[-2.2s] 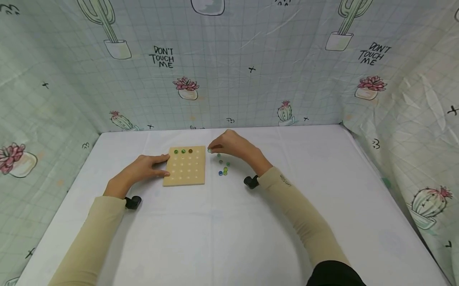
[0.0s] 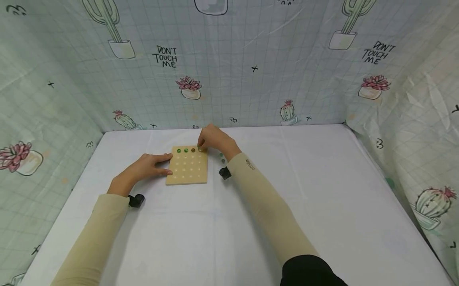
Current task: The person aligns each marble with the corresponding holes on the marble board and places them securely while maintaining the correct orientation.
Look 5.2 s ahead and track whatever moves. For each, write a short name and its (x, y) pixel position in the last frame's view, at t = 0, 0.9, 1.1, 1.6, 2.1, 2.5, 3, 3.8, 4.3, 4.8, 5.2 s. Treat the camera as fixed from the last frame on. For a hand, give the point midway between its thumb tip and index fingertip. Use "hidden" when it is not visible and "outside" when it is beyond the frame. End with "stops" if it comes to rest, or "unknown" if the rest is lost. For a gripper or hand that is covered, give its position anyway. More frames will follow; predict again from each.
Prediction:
green glass marble: (231, 163) (231, 163) (231, 163) (231, 163) (231, 163) (230, 163) (230, 164) (231, 163) (228, 161) (223, 158) (216, 158)
right hand: (197, 149) (206, 150) (211, 152) (225, 158) (229, 164) (229, 165) (229, 165) (229, 164) (227, 161) (222, 160) (215, 160)

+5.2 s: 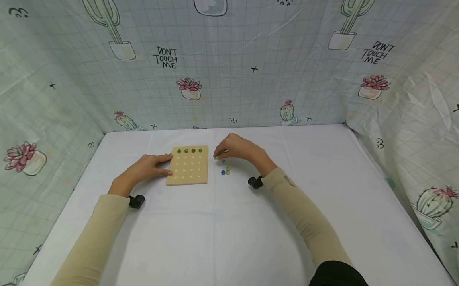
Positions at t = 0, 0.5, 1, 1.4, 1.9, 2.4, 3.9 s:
green glass marble: (216, 158) (206, 158) (195, 156) (189, 154) (182, 155) (179, 155) (178, 157)
right hand: (215, 160) (204, 160) (193, 158) (186, 155) (179, 155) (176, 156) (184, 160)

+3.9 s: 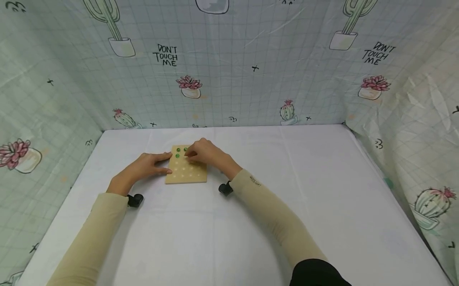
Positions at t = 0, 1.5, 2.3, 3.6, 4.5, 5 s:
green glass marble: hidden (221, 154) (221, 153) (215, 151) (204, 151) (199, 152)
right hand: (184, 159) (218, 156) (219, 156) (214, 153) (203, 154) (196, 154)

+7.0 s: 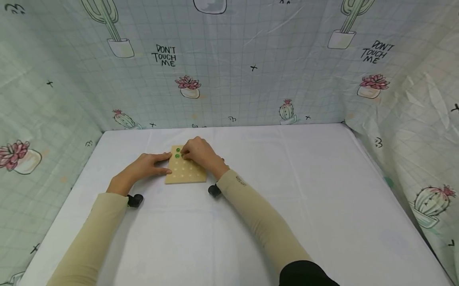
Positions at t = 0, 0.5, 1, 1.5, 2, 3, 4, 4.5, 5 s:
right hand: (180, 155) (184, 156) (201, 154) (215, 157) (221, 161) (221, 162) (221, 159) (218, 156) (214, 155)

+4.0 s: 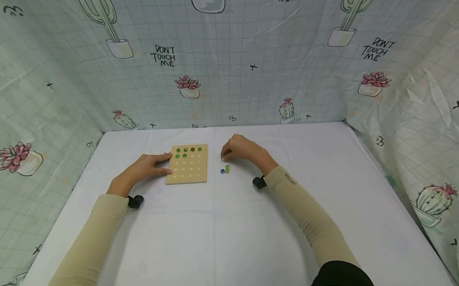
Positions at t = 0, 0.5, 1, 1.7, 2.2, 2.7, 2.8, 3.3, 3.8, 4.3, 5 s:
reddish-brown glass marble: (222, 158) (220, 155) (216, 154) (207, 152) (201, 153) (197, 152) (197, 152) (194, 152) (191, 154) stops
right hand: (221, 159) (218, 156) (214, 155) (205, 154) (199, 154) (195, 153) (194, 153) (192, 152) (189, 154) (190, 155) (207, 159)

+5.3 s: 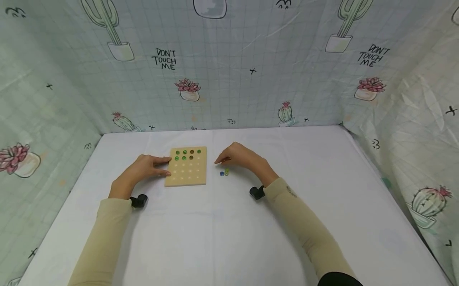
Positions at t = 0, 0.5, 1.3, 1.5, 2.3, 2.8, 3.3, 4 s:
yellow glass marble: (227, 169) (227, 169) (227, 170) (227, 170) (226, 166) (222, 162) (218, 160) (212, 158)
right hand: (217, 166) (224, 169) (227, 173) (226, 173) (225, 168) (221, 164) (217, 162) (210, 160)

